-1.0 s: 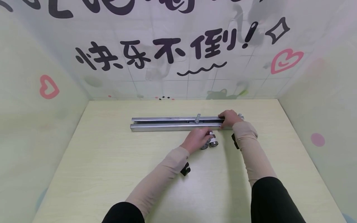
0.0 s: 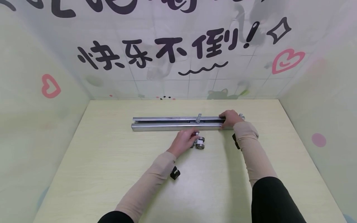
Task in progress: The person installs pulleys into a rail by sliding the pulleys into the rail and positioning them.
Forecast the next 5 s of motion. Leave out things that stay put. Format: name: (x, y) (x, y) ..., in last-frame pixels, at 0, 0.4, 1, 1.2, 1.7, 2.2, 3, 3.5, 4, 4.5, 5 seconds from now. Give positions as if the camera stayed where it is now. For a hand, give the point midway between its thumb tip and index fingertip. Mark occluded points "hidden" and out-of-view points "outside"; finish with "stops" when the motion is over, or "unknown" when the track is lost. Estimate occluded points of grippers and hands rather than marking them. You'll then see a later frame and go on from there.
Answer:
silver metal wheeled pulley with bolt: (198, 142) (198, 142) (197, 143) (194, 142) (178, 134) (160, 135) (140, 138) (130, 135) (123, 132) (120, 129) (122, 125)
left hand: (194, 134) (194, 136) (193, 137) (190, 136) (172, 128) (154, 128) (132, 130) (121, 127) (113, 124) (110, 120) (112, 116)

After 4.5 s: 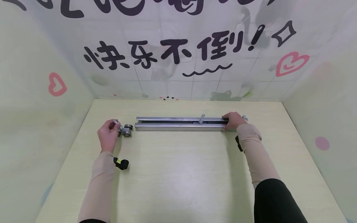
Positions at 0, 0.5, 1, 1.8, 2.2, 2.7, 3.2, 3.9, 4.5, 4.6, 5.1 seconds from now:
silver metal wheeled pulley with bolt: (124, 130) (126, 126) (128, 124) (132, 123) (132, 123) (134, 123) (133, 123) (134, 123) (137, 123) (138, 122) (142, 121)
left hand: (114, 121) (116, 117) (118, 115) (123, 114) (126, 114) (128, 114) (129, 113) (131, 113) (134, 113) (135, 113) (139, 114)

